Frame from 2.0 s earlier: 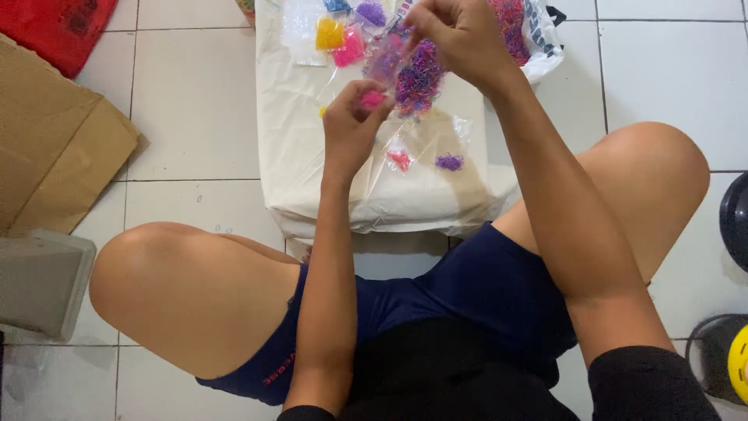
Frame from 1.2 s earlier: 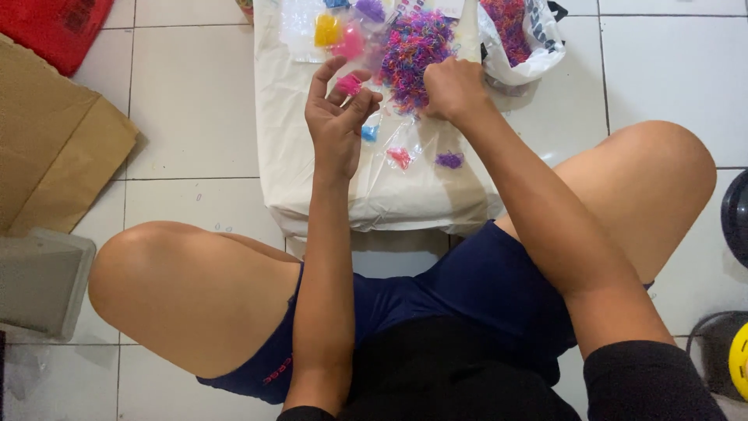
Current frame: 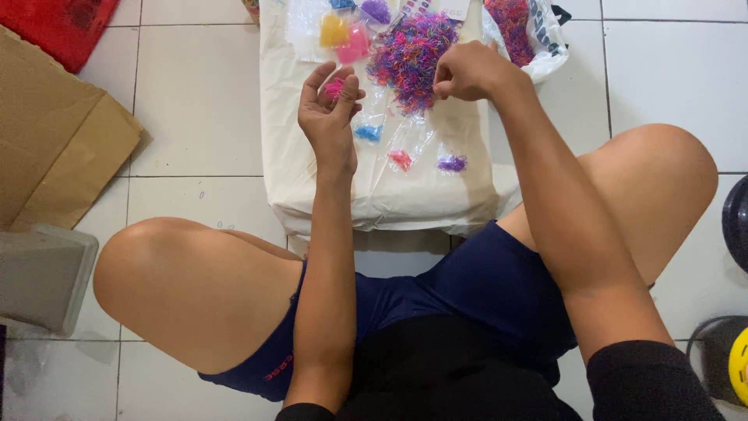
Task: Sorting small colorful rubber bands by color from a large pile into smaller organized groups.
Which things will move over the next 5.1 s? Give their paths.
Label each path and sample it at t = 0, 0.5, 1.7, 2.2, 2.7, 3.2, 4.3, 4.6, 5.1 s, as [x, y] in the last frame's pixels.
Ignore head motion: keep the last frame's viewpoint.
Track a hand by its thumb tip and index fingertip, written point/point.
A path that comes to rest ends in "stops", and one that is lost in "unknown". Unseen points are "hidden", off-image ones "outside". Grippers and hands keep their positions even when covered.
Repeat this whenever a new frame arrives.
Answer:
small clear bag of pink rubber bands: [334, 89] [285, 96] [342, 143] stops
small clear bag of yellow rubber bands: [330, 106] [330, 106] [320, 106] [356, 80] [366, 78] [406, 95] stops
left hand: [353, 83]/[334, 65] [297, 82]/[288, 80] [325, 106]/[322, 101] [349, 77]/[344, 74] [356, 79]/[344, 74] [402, 112]/[393, 94] [407, 117]/[399, 99] [401, 110]/[398, 94] [399, 113]/[398, 94]
right hand: [439, 90]/[443, 94] [447, 99]/[440, 87] [443, 89]/[432, 84] [440, 102]/[429, 94] [438, 98]/[434, 90] [435, 57]/[433, 49] [430, 73]/[426, 65] [429, 69]/[429, 56] [428, 65]/[429, 53]

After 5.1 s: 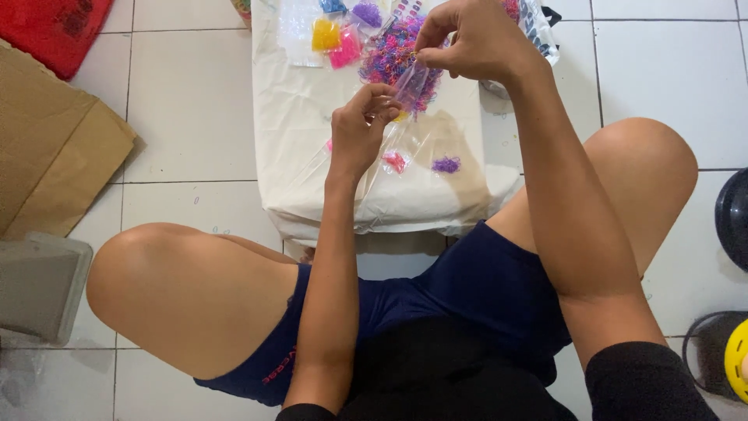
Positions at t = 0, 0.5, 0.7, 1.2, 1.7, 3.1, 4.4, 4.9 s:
small clear bag of yellow rubber bands: [406, 95] [405, 95] [406, 95] [402, 97] [398, 99] [394, 101] [391, 97] [349, 106]
left hand: [395, 114]/[393, 95] [399, 114]/[394, 93] [399, 113]/[393, 91] [395, 109]/[392, 92] [395, 102]/[392, 101] [393, 96]/[394, 95] [394, 103]/[391, 88] [346, 106]/[342, 89]
right hand: [423, 64]/[424, 53] [422, 68]/[416, 61] [418, 71]/[417, 60] [425, 61]/[423, 49] [416, 69]/[412, 61] [398, 82]/[400, 76] [407, 68]/[408, 62] [422, 41]/[418, 36]

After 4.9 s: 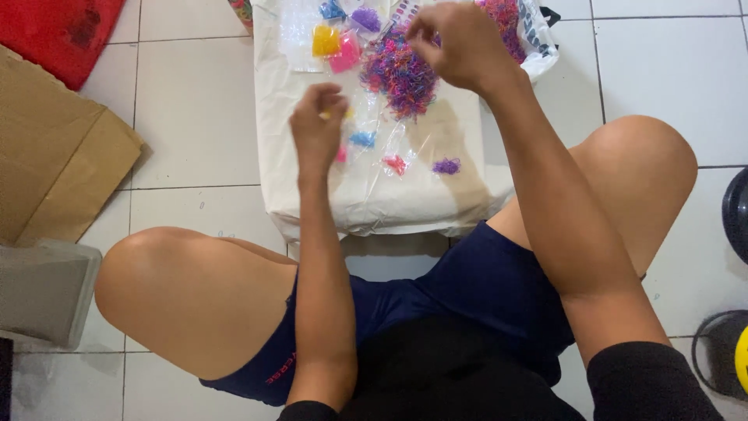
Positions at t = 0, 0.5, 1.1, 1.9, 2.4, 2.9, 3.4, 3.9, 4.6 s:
small clear bag of yellow rubber bands: [345, 108] [309, 131] stops
small clear bag of blue rubber bands: [363, 136] [363, 136] hidden hidden [405, 99] [410, 106] [406, 104] [380, 119] [369, 129]
left hand: [343, 107]/[338, 90] [362, 124]/[347, 89] [400, 148]/[386, 132] [406, 145]/[399, 125] [409, 115]/[397, 103] [415, 117]/[401, 101] [417, 114]/[400, 86] [384, 124]/[372, 103] [384, 155]/[385, 144]
right hand: [416, 40]/[413, 35] [383, 113]/[388, 107] [415, 81]/[414, 80] [430, 74]/[426, 73] [421, 69]/[420, 62] [425, 89]/[425, 80] [422, 89]/[423, 82] [439, 70]/[431, 64] [421, 105]/[413, 101]

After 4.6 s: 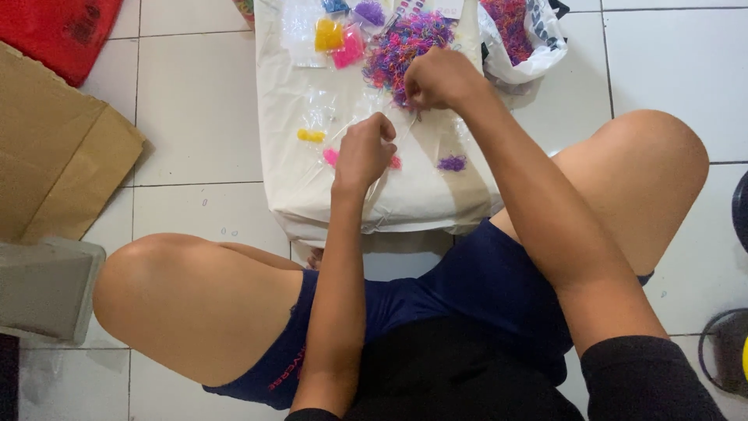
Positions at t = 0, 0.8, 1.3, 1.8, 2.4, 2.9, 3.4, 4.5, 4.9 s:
small clear bag of yellow rubber bands: [312, 129] [312, 129] [312, 129] [312, 129] [301, 87] [310, 84] [308, 90] [321, 97] [332, 101]
small clear bag of blue rubber bands: [371, 124] [358, 137] stops
left hand: [386, 151]/[387, 140] [296, 145]/[305, 107] [301, 147]/[298, 114] [299, 145]/[303, 126] [319, 91]/[297, 72] [324, 82]/[299, 62] [324, 80]/[305, 62] [342, 87]/[314, 66] [351, 95]/[329, 71]
right hand: [423, 100]/[414, 97] [435, 91]/[424, 85] [422, 110]/[402, 114] [415, 126]/[402, 116] [424, 105]/[413, 105] [423, 114]/[413, 114] [421, 114]/[408, 114] [402, 96]/[397, 91] [405, 91]/[396, 84]

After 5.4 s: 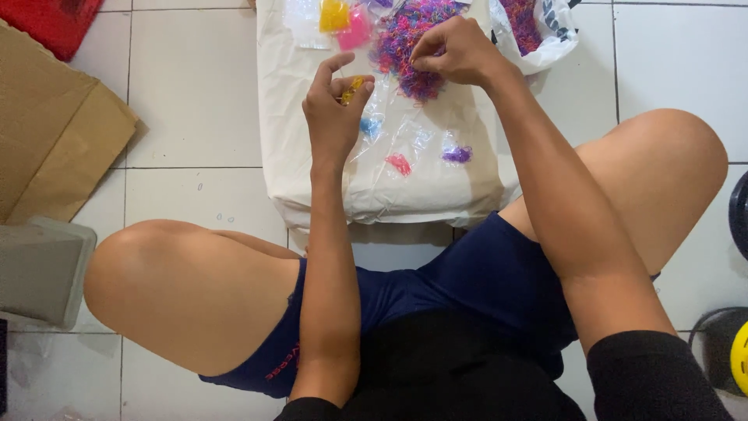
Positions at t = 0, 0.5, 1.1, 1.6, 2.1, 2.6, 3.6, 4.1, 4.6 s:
small clear bag of yellow rubber bands: [355, 88] [391, 99] [396, 101] [400, 97] [399, 99] [400, 96] [398, 83] [383, 92] [368, 92]
left hand: [371, 88]/[351, 57] [404, 109]/[396, 74] [410, 115]/[400, 84] [414, 106]/[404, 89] [403, 98]/[390, 77] [403, 103]/[392, 82] [381, 86]/[372, 71] [380, 95]/[382, 69] [361, 108]/[357, 94]
right hand: [419, 66]/[413, 57] [411, 63]/[413, 54] [422, 68]/[427, 56] [422, 69]/[421, 61] [420, 63]/[424, 52] [416, 77]/[419, 63] [406, 50]/[415, 48] [392, 48]/[401, 50] unknown

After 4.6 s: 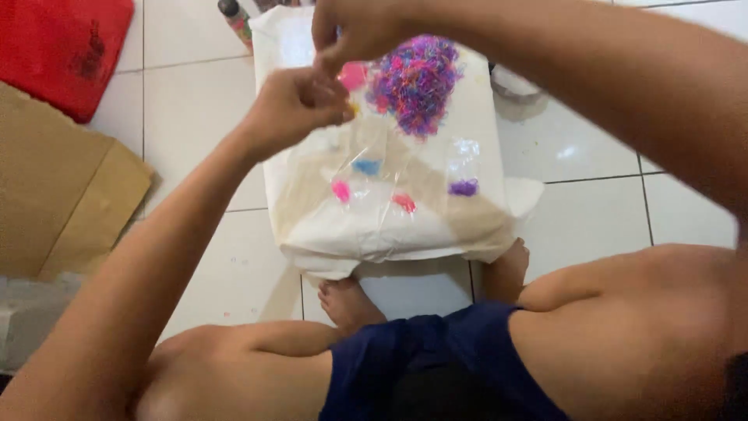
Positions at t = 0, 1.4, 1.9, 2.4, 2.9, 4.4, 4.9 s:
small clear bag of yellow rubber bands: [347, 96] [335, 104] [298, 106] [272, 105] stops
small clear bag of blue rubber bands: [367, 161] [367, 161] [367, 161] [367, 161] [342, 145] [350, 142] [351, 133]
left hand: [341, 112]/[335, 96] [322, 109]/[323, 82] [284, 109]/[266, 82] [346, 127]/[322, 111] [346, 117]/[323, 84] [378, 101]/[363, 89] [361, 113]/[359, 90]

